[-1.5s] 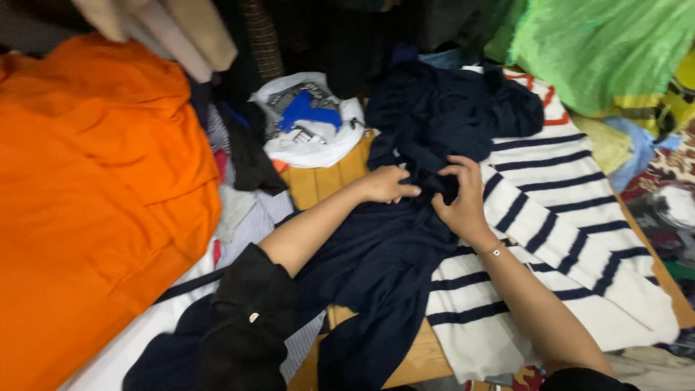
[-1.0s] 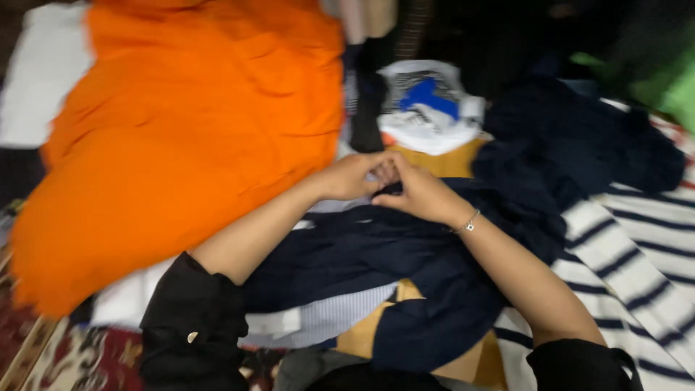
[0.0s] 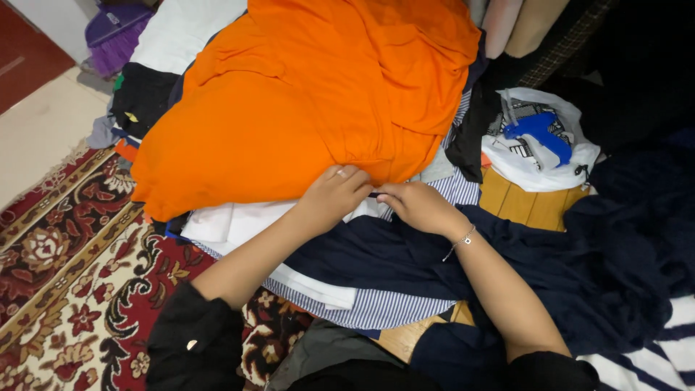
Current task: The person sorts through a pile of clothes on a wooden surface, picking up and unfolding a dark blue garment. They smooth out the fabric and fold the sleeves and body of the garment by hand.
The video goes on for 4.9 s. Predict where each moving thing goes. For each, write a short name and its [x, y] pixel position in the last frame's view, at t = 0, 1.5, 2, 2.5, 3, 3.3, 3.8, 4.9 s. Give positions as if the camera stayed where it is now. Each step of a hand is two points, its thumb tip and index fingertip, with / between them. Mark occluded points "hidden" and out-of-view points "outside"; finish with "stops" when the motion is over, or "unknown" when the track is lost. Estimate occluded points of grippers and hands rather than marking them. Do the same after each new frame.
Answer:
dark navy garment with tie straps: [565, 261] [546, 250] [517, 242] [517, 242] [517, 242] [517, 242] [508, 240] [537, 239]
stack of clothes topped by an orange garment: [320, 103] [333, 58] [333, 57] [336, 37] [347, 27] [344, 29] [345, 32] [339, 37]
left hand: [359, 191]/[365, 189] [279, 44]/[289, 32] [278, 43]/[275, 41] [274, 111]/[265, 64] [225, 56]/[247, 18] [231, 58]/[240, 20] [228, 62]/[243, 23] [223, 77]/[240, 30]
right hand: [381, 197]/[375, 199] [357, 195]/[367, 195] [319, 151]/[292, 109] [328, 79]/[300, 38] [295, 89]/[308, 34] [264, 150]/[272, 128] [268, 197]/[270, 198] [372, 222]/[361, 206]

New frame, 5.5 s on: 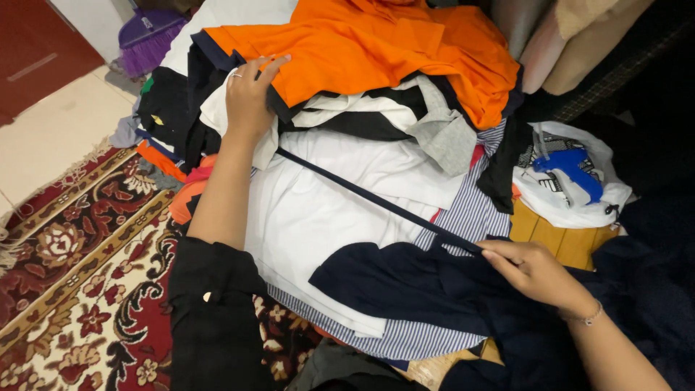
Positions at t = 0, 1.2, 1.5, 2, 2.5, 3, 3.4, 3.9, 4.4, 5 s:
dark navy garment with tie straps: [614, 304] [575, 296] [598, 298] [543, 298] [553, 293] [580, 292] [546, 289] [542, 295] [548, 287] [542, 284]
stack of clothes topped by an orange garment: [369, 60] [367, 52] [364, 56] [368, 56] [354, 55] [358, 56] [358, 61] [359, 58] stops
left hand: [263, 99]/[284, 58] [263, 96]/[282, 54] [265, 96]/[281, 55] [271, 103]/[278, 64] [269, 90]/[279, 76] [259, 95]/[278, 74] [260, 93]/[279, 76] [260, 89]/[278, 74] [263, 96]/[278, 72] [265, 92]/[274, 69]
right hand: [487, 260]/[473, 246] [539, 233]/[528, 229] [410, 203]/[409, 186] [303, 166]/[312, 168] [347, 208]/[339, 204] [426, 220]/[432, 219] [500, 217]/[505, 232] [535, 217]/[539, 232] [345, 164]/[347, 165] [299, 166]/[310, 167]

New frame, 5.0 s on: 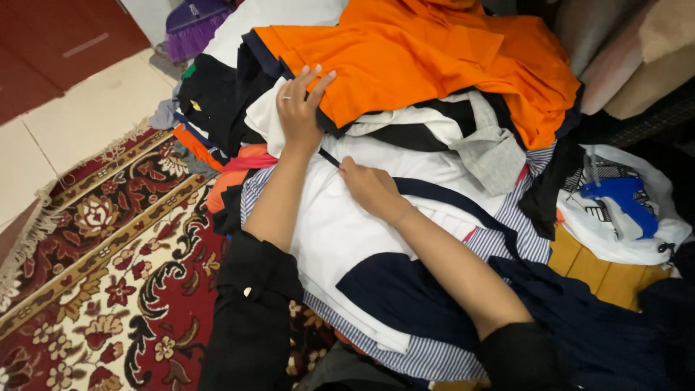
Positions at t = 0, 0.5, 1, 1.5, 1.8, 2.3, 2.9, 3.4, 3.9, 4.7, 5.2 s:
dark navy garment with tie straps: [597, 331] [621, 330] [631, 338] [599, 329] [610, 330] [628, 329] [647, 341] [667, 339] [629, 327] stops
stack of clothes topped by an orange garment: [418, 65] [416, 70] [420, 68] [419, 66] [417, 66] [414, 65] [419, 63] [423, 58] [426, 53] [418, 100] [436, 94]
left hand: [316, 96]/[330, 74] [315, 96]/[327, 76] [326, 97]/[331, 75] [323, 93]/[333, 76] [315, 99]/[330, 77] [314, 100]/[329, 77] [315, 103]/[330, 67] [317, 101]/[331, 62] [311, 84]/[320, 45] [309, 130]/[315, 117] [303, 116]/[307, 73]
right hand: [341, 173]/[351, 175] [425, 213]/[431, 208] [448, 216]/[450, 216] [336, 159]/[331, 146] [365, 189]/[360, 174] [447, 194]/[444, 204] [478, 212]/[498, 187] [524, 229]/[526, 207] [405, 128]/[402, 131] [371, 214]/[397, 185] [365, 194]/[368, 187]

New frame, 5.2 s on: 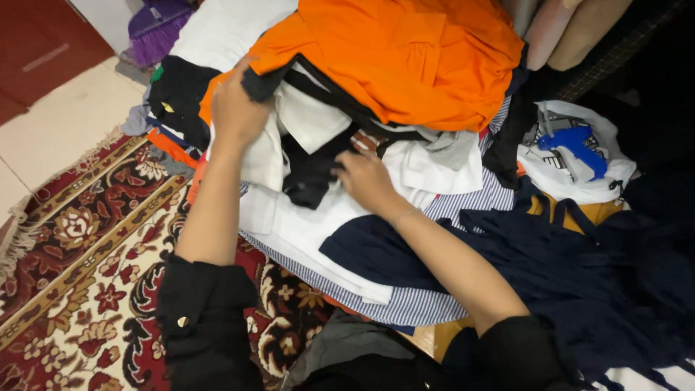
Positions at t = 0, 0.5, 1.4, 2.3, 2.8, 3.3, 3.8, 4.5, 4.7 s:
dark navy garment with tie straps: [576, 266] [576, 266] [576, 266] [576, 266] [576, 266] [576, 266] [576, 266] [576, 266] [565, 291]
stack of clothes topped by an orange garment: [386, 65] [371, 72] [376, 18] [409, 11] [407, 12] [386, 78] [386, 103] [556, 38] [556, 38]
left hand: [264, 98]/[262, 55] [263, 116]/[269, 89] [311, 122]/[289, 41] [281, 29]/outside [273, 62]/[279, 48] [278, 208]/[291, 170] [285, 223]/[295, 217] [505, 162]/[520, 160] [548, 213]/[544, 206]
right hand: [334, 170]/[337, 164] [344, 176]/[346, 172] [366, 98]/[370, 52] [373, 79]/[370, 84] [398, 77]/[399, 56] [384, 184]/[372, 157] [396, 210]/[384, 187] [459, 217]/[451, 201] [547, 220]/[539, 212]

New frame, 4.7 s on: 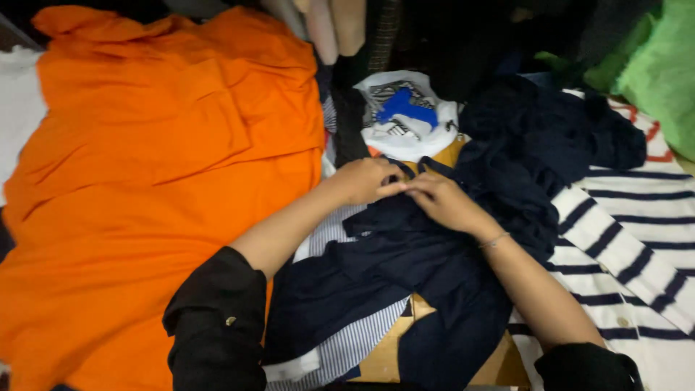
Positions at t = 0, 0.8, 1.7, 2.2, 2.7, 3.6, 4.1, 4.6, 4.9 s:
dark navy garment with tie straps: [456, 239] [475, 224] [456, 227] [483, 217] [472, 217] [462, 231] [477, 223] stops
left hand: [406, 187]/[402, 180] [403, 147]/[403, 145] [346, 100]/[351, 93] [263, 59]/[266, 56] [410, 131]/[419, 127] [442, 172]/[467, 152] [400, 167]/[402, 171] [326, 72]/[325, 68] [368, 101]/[369, 76]
right hand: [409, 193]/[400, 190] [505, 187]/[502, 167] [400, 182]/[398, 183] [545, 159]/[536, 171] [514, 153]/[501, 167] [434, 188]/[441, 168] [565, 144]/[568, 143] [573, 144]/[579, 141] [522, 146]/[528, 136]

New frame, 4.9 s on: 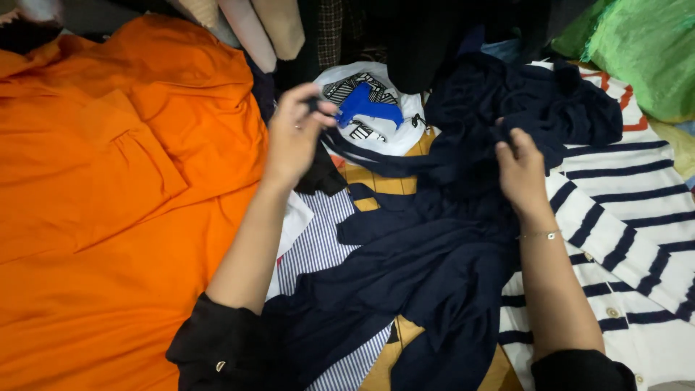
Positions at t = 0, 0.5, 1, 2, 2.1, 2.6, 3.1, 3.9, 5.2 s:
dark navy garment with tie straps: [456, 223] [439, 218] [438, 217] [436, 218] [437, 219] [437, 221] [434, 221] [431, 221] [443, 219]
left hand: [319, 114]/[316, 85] [399, 121]/[410, 125] [397, 142]/[408, 146] [416, 154]/[407, 150] [419, 157]/[406, 151] [422, 171]/[422, 151] [415, 157]/[411, 144] [395, 140]/[392, 149] [405, 149]/[411, 145]
right hand: [497, 140]/[502, 128] [439, 141]/[446, 118] [435, 146]/[420, 130] [414, 164]/[413, 141] [421, 151]/[416, 142] [424, 150]/[427, 148] [409, 177]/[407, 168] [413, 161]/[411, 146] [456, 146]/[450, 135]

